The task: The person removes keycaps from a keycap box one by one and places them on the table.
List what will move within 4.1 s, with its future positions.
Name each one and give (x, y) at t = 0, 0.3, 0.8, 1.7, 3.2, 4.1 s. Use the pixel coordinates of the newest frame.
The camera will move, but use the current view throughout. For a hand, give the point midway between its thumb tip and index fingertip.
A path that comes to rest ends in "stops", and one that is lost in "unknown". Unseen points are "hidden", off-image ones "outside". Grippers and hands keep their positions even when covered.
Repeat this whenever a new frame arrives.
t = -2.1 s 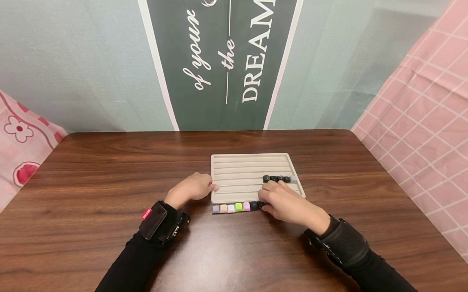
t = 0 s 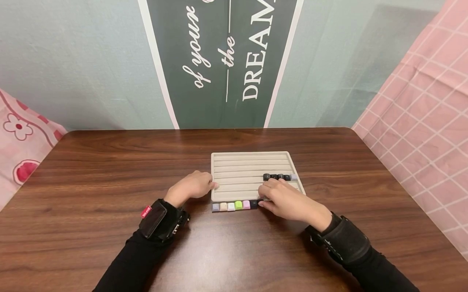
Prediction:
right hand: (267, 205) (268, 199) (270, 188) (273, 178) stops

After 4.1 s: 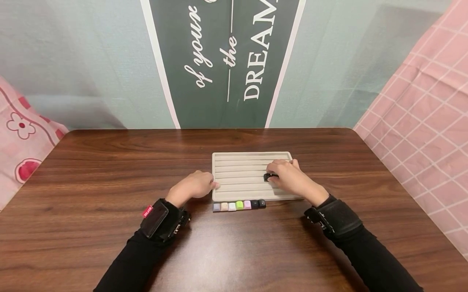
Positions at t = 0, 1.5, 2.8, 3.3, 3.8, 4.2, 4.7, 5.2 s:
black keycap: (267, 176) (268, 179) (269, 195) (269, 199) (269, 202) stops
right hand: (274, 180) (274, 183) (278, 200) (279, 204) (278, 208) stops

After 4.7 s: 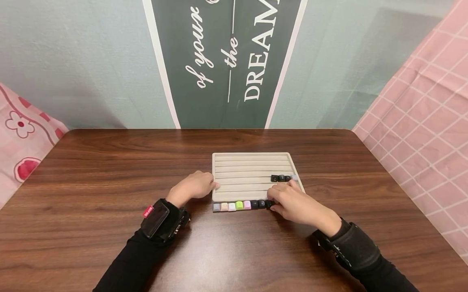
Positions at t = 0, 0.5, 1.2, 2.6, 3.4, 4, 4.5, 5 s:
right hand: (278, 209) (277, 208) (278, 208) (278, 206) (277, 197) (279, 188) (279, 185) (279, 184)

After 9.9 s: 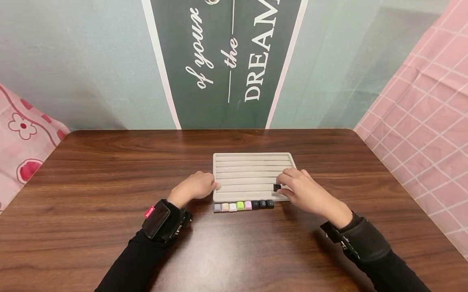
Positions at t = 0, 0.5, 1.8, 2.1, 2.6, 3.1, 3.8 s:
black keycap: (277, 187) (278, 194) (279, 205) stops
right hand: (283, 191) (285, 198) (286, 209) stops

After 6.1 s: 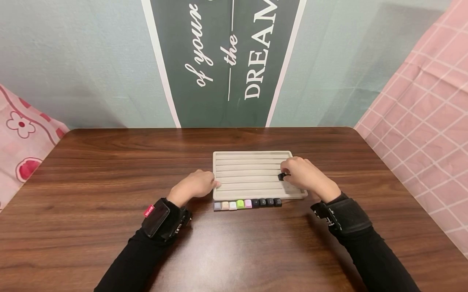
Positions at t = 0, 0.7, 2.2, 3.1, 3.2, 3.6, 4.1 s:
black keycap: (282, 176) (282, 175) (286, 187) (287, 199) (287, 199) stops
right hand: (291, 178) (290, 178) (295, 190) (298, 203) (297, 203) (297, 207) (297, 208)

